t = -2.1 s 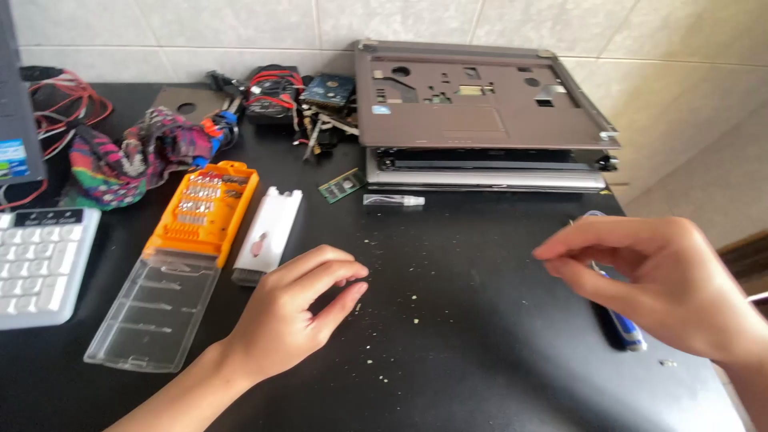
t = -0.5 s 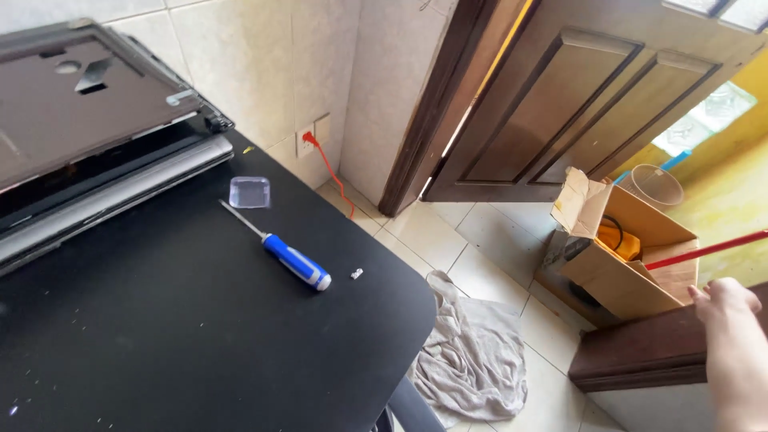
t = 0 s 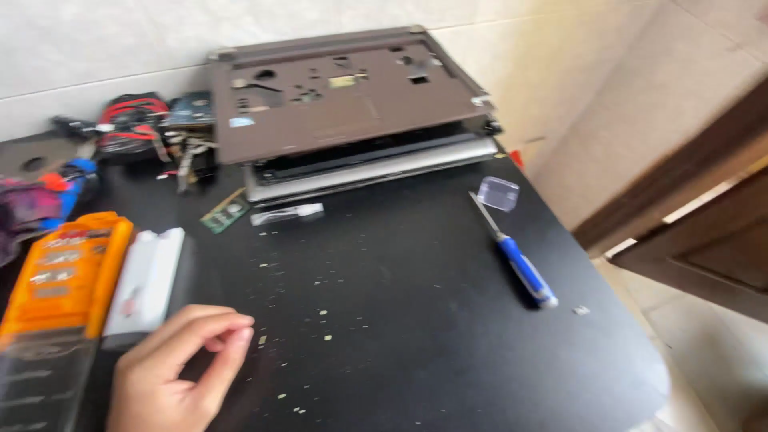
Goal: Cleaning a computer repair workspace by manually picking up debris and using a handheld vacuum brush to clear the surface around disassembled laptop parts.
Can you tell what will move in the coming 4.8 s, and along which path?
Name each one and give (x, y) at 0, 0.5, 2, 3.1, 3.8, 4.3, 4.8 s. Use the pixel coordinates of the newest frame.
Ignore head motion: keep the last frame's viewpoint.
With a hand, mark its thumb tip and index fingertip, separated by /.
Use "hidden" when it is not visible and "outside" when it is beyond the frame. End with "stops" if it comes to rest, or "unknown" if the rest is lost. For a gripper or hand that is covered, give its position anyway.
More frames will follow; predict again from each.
white handheld cleaning brush: (144, 288) (144, 288) (144, 288) (144, 271) (259, 247) (271, 264) (271, 229)
small clear plastic cap: (498, 193) (498, 193) (216, 406) (181, 418) (175, 425) outside outside
left hand: (242, 330)/(248, 330) (225, 374)/(232, 369) outside/(153, 417) outside outside outside outside

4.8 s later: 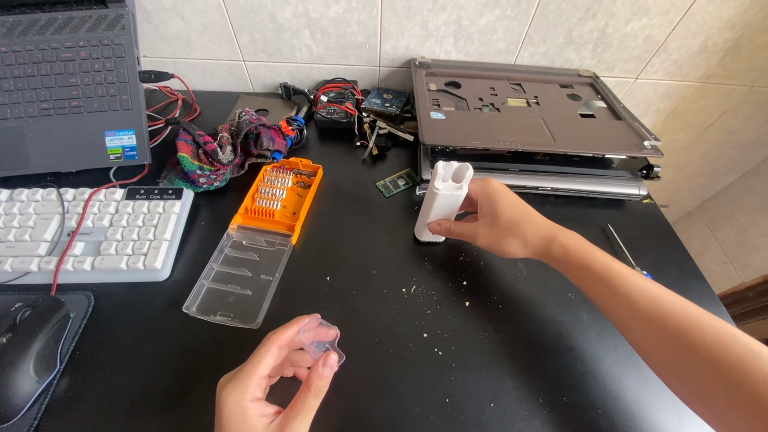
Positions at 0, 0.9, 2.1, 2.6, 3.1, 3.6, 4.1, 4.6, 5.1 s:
white handheld cleaning brush: (442, 202) (506, 200) (493, 225) (468, 226) (444, 213) (424, 217) (425, 214) (431, 224) (358, 232)
small clear plastic cap: (320, 342) (320, 340) (324, 343) (322, 344) (340, 335) (341, 338) (335, 336) (327, 336) (276, 325)
left hand: (333, 359)/(325, 324) (332, 358)/(322, 323) (336, 359)/(327, 326) (337, 359)/(326, 325) (341, 348)/(343, 323) (346, 351)/(346, 324) (340, 348)/(342, 321) (326, 344)/(330, 319) (275, 327)/(283, 307)
right hand: (433, 229)/(432, 225) (493, 222)/(502, 217) (475, 250)/(482, 240) (453, 249)/(456, 235) (433, 241)/(443, 237) (417, 236)/(423, 229) (419, 238)/(413, 222) (421, 252)/(413, 232) (356, 262)/(344, 233)

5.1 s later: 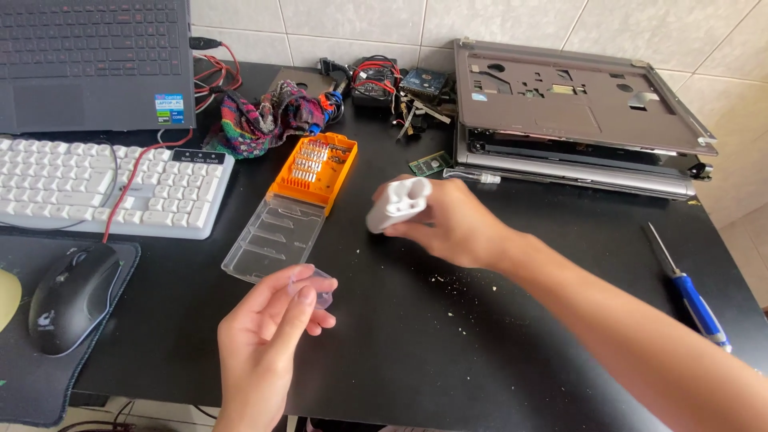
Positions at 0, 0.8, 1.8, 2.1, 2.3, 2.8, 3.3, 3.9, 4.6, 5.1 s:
white handheld cleaning brush: (397, 205) (416, 224) (374, 361) (444, 343) (378, 349) (657, 365) (566, 387) (634, 384) (702, 344) (693, 345)
small clear plastic cap: (311, 289) (309, 286) (255, 286) (263, 284) stops
left hand: (311, 290)/(318, 273) (304, 290)/(313, 273) (259, 281)/(266, 268) (266, 280)/(275, 269) (264, 281)/(270, 268) (266, 281)/(272, 270) (271, 280)/(275, 268) (275, 282)/(279, 275) stops
right hand: (389, 237)/(380, 208) (402, 260)/(388, 241) (393, 354)/(342, 364) (463, 340)/(401, 350) (399, 342)/(347, 344) (623, 378)/(584, 373) (559, 388)/(532, 395) (641, 388)/(589, 395) (688, 379)/(649, 351) (679, 364)/(642, 365)

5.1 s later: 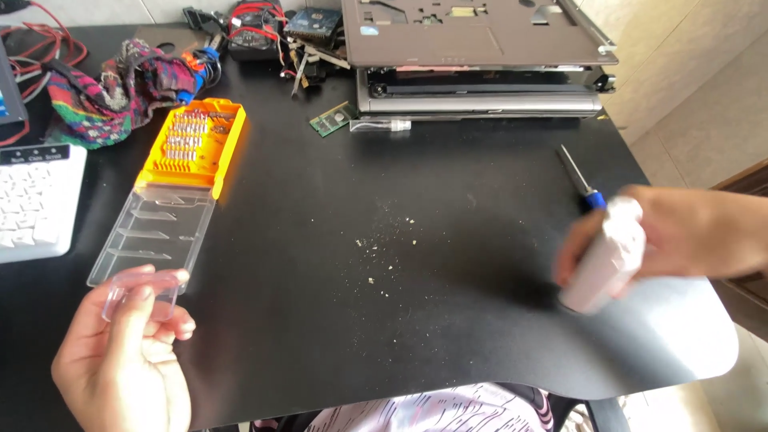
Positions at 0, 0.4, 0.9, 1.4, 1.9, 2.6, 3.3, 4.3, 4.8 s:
white handheld cleaning brush: (604, 258) (472, 235) (535, 161) (549, 169) (420, 214) (423, 247) (401, 241) (368, 214) (335, 258)
small clear plastic cap: (140, 294) (146, 289) (152, 289) (152, 287) (151, 287) (155, 287) (156, 288) stops
pale debris crumbs: (385, 252) (385, 252) (385, 252) (385, 252) (379, 260) (370, 259) (373, 272) (389, 279) (389, 279)
left hand: (144, 284)/(153, 276) (151, 280)/(159, 267) (153, 277)/(166, 266) (146, 275)/(163, 264) (153, 276)/(165, 263) (155, 277)/(168, 266) stops
right hand: (592, 279)/(562, 287) (467, 273)/(442, 251) (505, 197)/(521, 180) (511, 204)/(536, 203) (420, 238)/(448, 226) (416, 262)/(404, 226) (398, 254)/(380, 222) (358, 249)/(341, 234) (342, 257)/(307, 246)

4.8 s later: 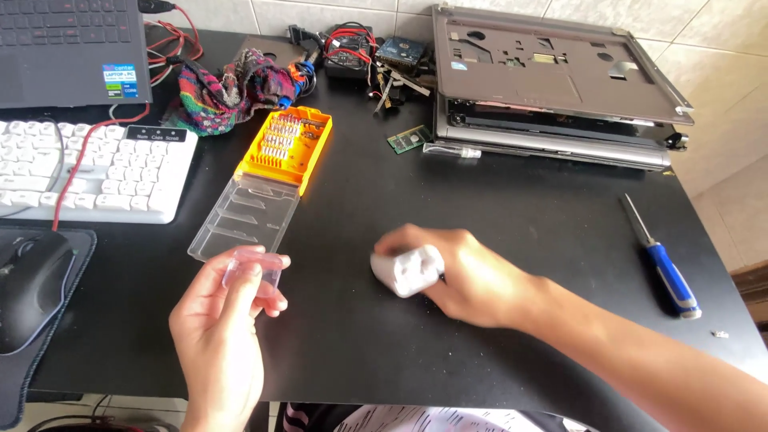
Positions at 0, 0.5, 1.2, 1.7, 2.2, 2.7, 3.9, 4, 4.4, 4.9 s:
white handheld cleaning brush: (407, 270) (354, 258) (458, 220) (472, 315) (441, 283) (532, 213) (507, 334) (520, 331) (426, 306) (446, 332)
pale debris crumbs: (448, 298) (448, 298) (448, 298) (447, 308) (447, 319) (460, 325) (463, 346) (464, 348) hidden hidden
left hand: (254, 265)/(264, 254) (269, 269)/(266, 246) (262, 267)/(261, 245) (269, 267)/(268, 246) stops
right hand: (413, 270)/(384, 255) (347, 281)/(333, 255) (443, 248)/(432, 222) (478, 319)/(444, 291) (454, 282)/(419, 267) (511, 244)/(517, 231) (512, 338)/(465, 313) (533, 340)/(476, 312) (442, 304)/(401, 289) (470, 331)/(400, 311)

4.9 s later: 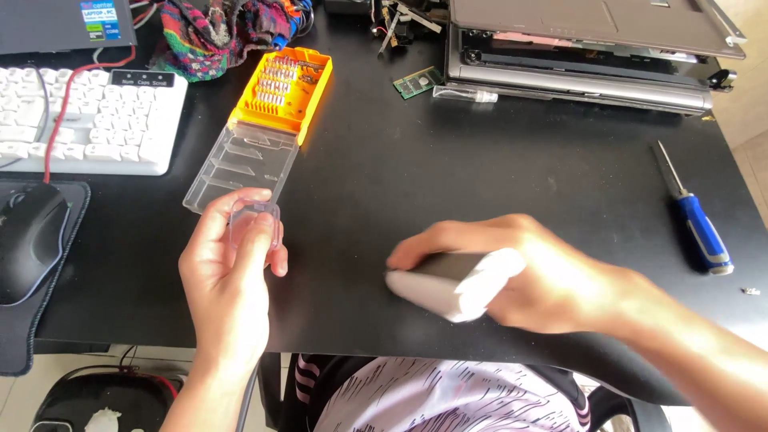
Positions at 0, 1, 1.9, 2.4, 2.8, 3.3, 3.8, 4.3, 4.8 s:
white handheld cleaning brush: (454, 286) (434, 347) (578, 338) (528, 332) (488, 305) (464, 304) (553, 236) (509, 302) (535, 274)
small clear plastic cap: (254, 224) (254, 224) (255, 224) (255, 222) (251, 223) (250, 225) (250, 226) (250, 224) (380, 320)
left hand: (268, 218)/(271, 202) (265, 217)/(268, 200) (270, 215)/(272, 199) (269, 217)/(272, 199) (266, 217)/(268, 201) (263, 218)/(266, 201) (261, 217)/(265, 201) (263, 216)/(267, 201) (409, 357)/(412, 300)
right hand: (480, 285)/(405, 263) (419, 324)/(395, 337) (551, 358)/(522, 338) (502, 362)/(476, 338) (461, 349)/(458, 330) (428, 332)/(456, 312) (502, 267)/(522, 255) (482, 304)/(491, 268) (498, 283)/(501, 259)

